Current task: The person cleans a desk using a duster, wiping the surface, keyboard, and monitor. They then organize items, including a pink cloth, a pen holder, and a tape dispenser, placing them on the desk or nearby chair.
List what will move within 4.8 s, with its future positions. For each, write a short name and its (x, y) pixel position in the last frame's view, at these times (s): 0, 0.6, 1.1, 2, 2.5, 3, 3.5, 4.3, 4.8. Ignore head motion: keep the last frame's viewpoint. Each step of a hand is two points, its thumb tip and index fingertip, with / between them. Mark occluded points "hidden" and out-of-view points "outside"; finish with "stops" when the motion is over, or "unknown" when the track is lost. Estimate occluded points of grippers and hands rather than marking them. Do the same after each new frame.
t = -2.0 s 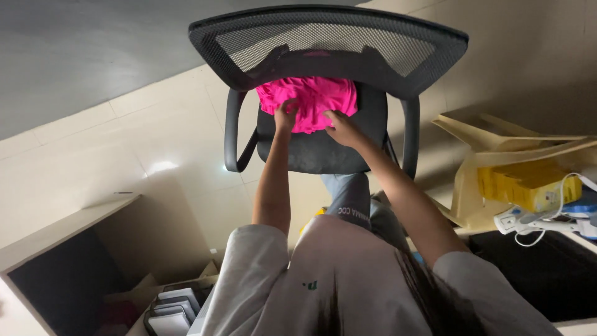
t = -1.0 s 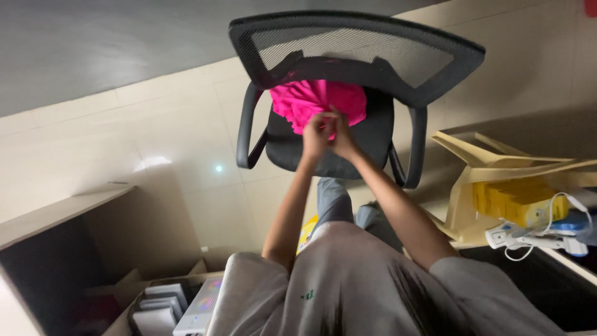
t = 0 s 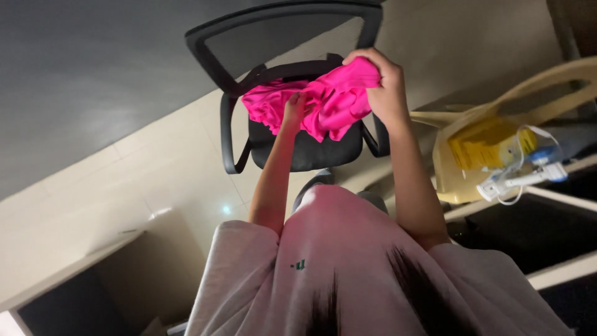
pink cloth: (338, 101) (391, 138) (525, 192) outside outside outside outside outside outside
left hand: (305, 93)/(308, 90) (412, 97)/(408, 92) (571, 196)/outside outside outside outside outside outside outside
right hand: (361, 71)/(351, 61) (432, 133)/(438, 108) (556, 178)/(553, 172) outside outside outside outside outside outside

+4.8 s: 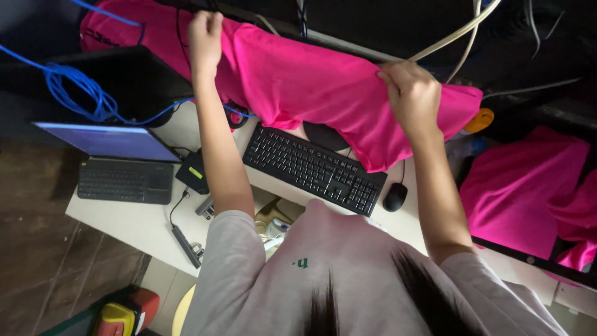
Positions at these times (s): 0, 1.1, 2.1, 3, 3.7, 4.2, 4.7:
pink cloth: (322, 89) (314, 93) (333, 90) (328, 87) (360, 95) (343, 89) (335, 90)
left hand: (222, 14)/(222, 21) (195, 7)/(199, 9) (420, 86)/(420, 77) (401, 87)/(407, 74) (376, 60)/(379, 53) (300, 50)/(303, 41) (280, 58)/(274, 38)
right hand: (381, 74)/(382, 67) (395, 89)/(400, 87) (471, 121)/(475, 117) (479, 113)/(477, 106) (493, 95)/(491, 91) (398, 97)/(399, 80) (361, 107)/(359, 98)

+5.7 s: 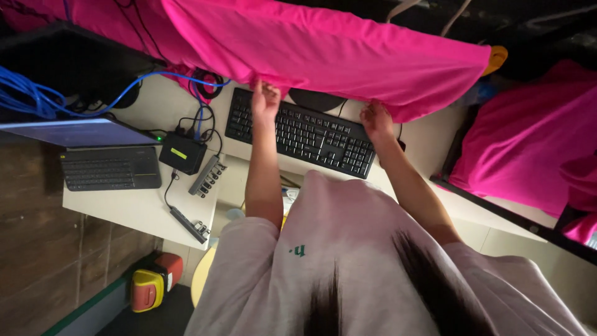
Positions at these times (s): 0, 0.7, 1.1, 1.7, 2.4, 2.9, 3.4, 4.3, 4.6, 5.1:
pink cloth: (331, 58) (371, 98) stops
black computer mouse: (400, 146) (390, 147) (381, 147) (372, 149) stops
left hand: (257, 78)/(262, 82) (332, 141)/(334, 142) (340, 149)/(340, 150) (345, 171)/(342, 166) (344, 313)/(340, 309) outside outside outside outside outside
right hand: (376, 100)/(373, 100) (379, 159)/(386, 136) (377, 155)/(379, 131) (364, 181)/(355, 161) (359, 327)/(342, 331) outside outside outside outside outside

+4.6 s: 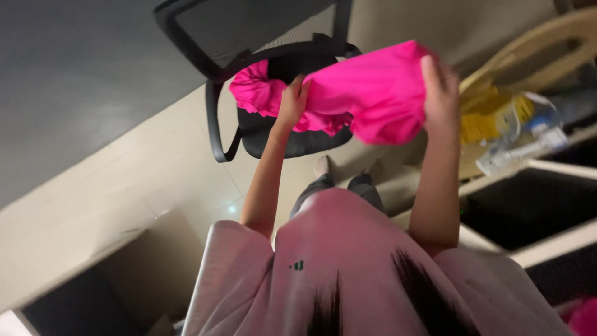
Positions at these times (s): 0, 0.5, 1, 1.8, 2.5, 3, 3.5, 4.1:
pink cloth: (368, 93) (469, 135) (552, 198) outside outside outside outside outside
left hand: (309, 81)/(306, 77) (411, 112)/(424, 72) (480, 171)/(488, 165) outside outside outside outside outside
right hand: (427, 60)/(413, 67) (563, 131)/(566, 119) outside outside outside outside outside outside

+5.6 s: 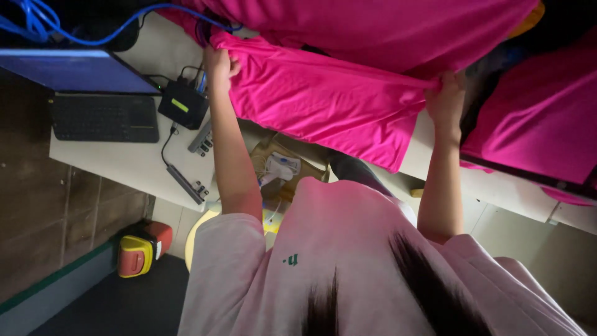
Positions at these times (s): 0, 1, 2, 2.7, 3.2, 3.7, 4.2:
pink cloth: (326, 101) (320, 95) (326, 97) (319, 90) (319, 90) (303, 87) (309, 80)
left hand: (225, 45)/(223, 44) (248, 42)/(250, 46) (232, 32)/(223, 26) (223, 35)/(221, 19) (233, 27)/(231, 19) (221, 16)/(212, 14) (233, 5)/outside
right hand: (429, 86)/(440, 74) (366, 78)/(367, 70) (438, 91)/(436, 92) (433, 92)/(436, 90) (405, 90)/(405, 84) (332, 65)/(332, 59) (360, 60)/(355, 49)

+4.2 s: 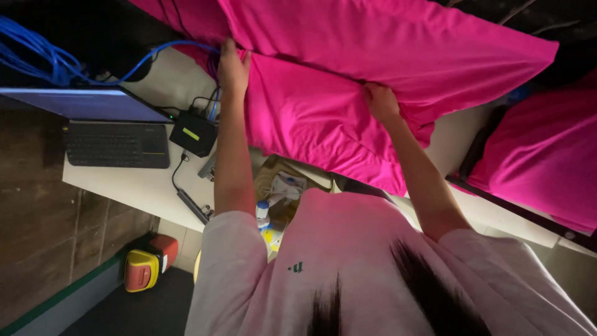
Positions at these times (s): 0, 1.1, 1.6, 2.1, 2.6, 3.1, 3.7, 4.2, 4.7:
pink cloth: (322, 117) (339, 133) (350, 131) (349, 131) (323, 128) (325, 115) (338, 135) (338, 136) (333, 133)
left hand: (248, 48)/(232, 37) (366, 91)/(367, 89) (363, 83)/(364, 77) (323, 107)/(321, 93) (276, 88)/(261, 69) (255, 134)/(253, 134) (265, 149)/(266, 153) (261, 145)/(262, 144) (244, 133)/(249, 129)
right hand: (371, 94)/(366, 83) (417, 137)/(417, 123) (449, 113)/(452, 108) (402, 137)/(418, 126) (313, 109)/(309, 88) (333, 140)/(327, 137) (372, 173)/(360, 179) (384, 179)/(377, 184) (396, 183)/(400, 177)

